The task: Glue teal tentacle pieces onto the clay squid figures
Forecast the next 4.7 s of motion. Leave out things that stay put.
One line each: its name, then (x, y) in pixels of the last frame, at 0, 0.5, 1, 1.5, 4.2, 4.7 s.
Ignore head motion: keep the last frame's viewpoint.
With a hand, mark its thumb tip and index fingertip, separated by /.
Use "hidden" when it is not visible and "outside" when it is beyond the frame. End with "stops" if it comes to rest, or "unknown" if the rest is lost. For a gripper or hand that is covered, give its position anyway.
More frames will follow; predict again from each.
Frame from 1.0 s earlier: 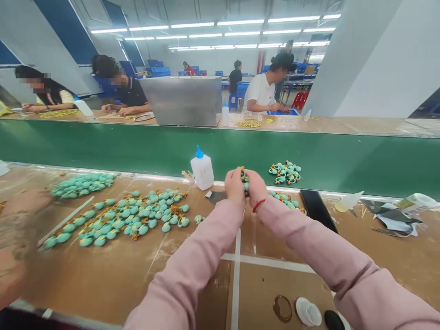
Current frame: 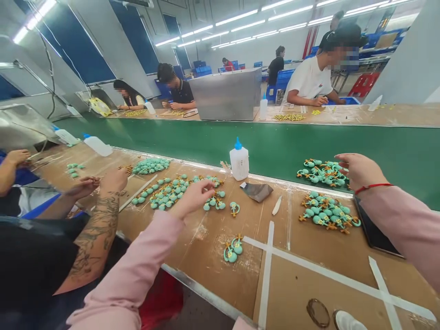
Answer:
single teal squid figure: (234, 209) (234, 209) (242, 212) (249, 214) hidden hidden
left hand: (218, 190)/(216, 188) (231, 218)/(228, 215) (246, 276)/(249, 240) (239, 240)/(237, 235) unknown
right hand: (336, 149)/(325, 150) (240, 212)/(240, 208) (248, 222)/(247, 216) (250, 216)/(250, 213) (355, 173)/(374, 169) (370, 161)/(383, 152)

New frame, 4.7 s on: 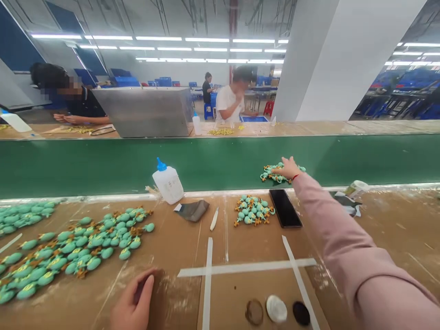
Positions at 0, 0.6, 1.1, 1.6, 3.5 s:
left hand: (154, 278)/(155, 273) (170, 299)/(170, 293) unknown
right hand: (275, 166)/(281, 159) (359, 279)/(357, 277) outside unknown

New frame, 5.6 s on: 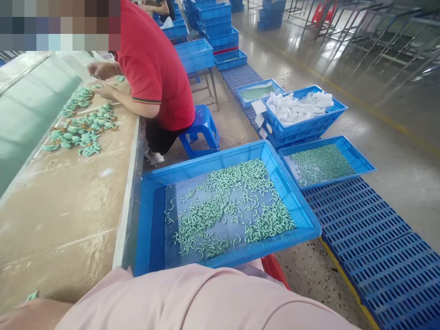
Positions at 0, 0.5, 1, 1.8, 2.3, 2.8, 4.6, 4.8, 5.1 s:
handful of teal tentacle pieces: hidden hidden hidden hidden hidden (190, 229) (158, 263) (169, 254) (150, 265)

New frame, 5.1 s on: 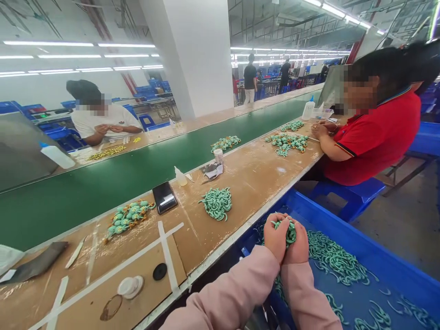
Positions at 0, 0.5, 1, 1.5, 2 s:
heap of teal tentacle pieces: (217, 203) (218, 207) (219, 211) (214, 212) (208, 213)
handful of teal tentacle pieces: (287, 232) (214, 201) hidden hidden hidden
left hand: (288, 217)/(288, 223) (210, 195)/(209, 192) (205, 200)/(204, 199) (198, 193)/(194, 189) (200, 205)/(196, 202)
right hand: (299, 221)/(289, 220) (217, 191)/(219, 188) (225, 194)/(227, 188) (217, 230)/(221, 196) (212, 234)/(207, 199)

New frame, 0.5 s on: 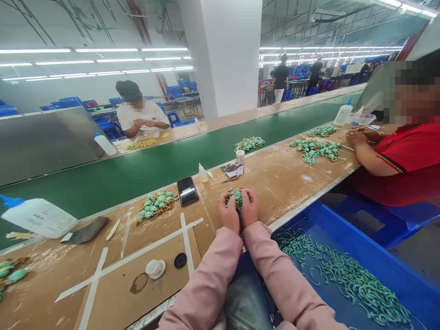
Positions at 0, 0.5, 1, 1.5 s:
heap of teal tentacle pieces: (237, 204) (238, 210) (232, 210) (227, 210)
left hand: (233, 194)/(232, 191) (227, 197)/(226, 197) (221, 189)/(216, 186) (221, 202)/(217, 199)
right hand: (241, 191)/(242, 188) (247, 194)/(249, 188) (236, 229)/(242, 195) (231, 232)/(228, 197)

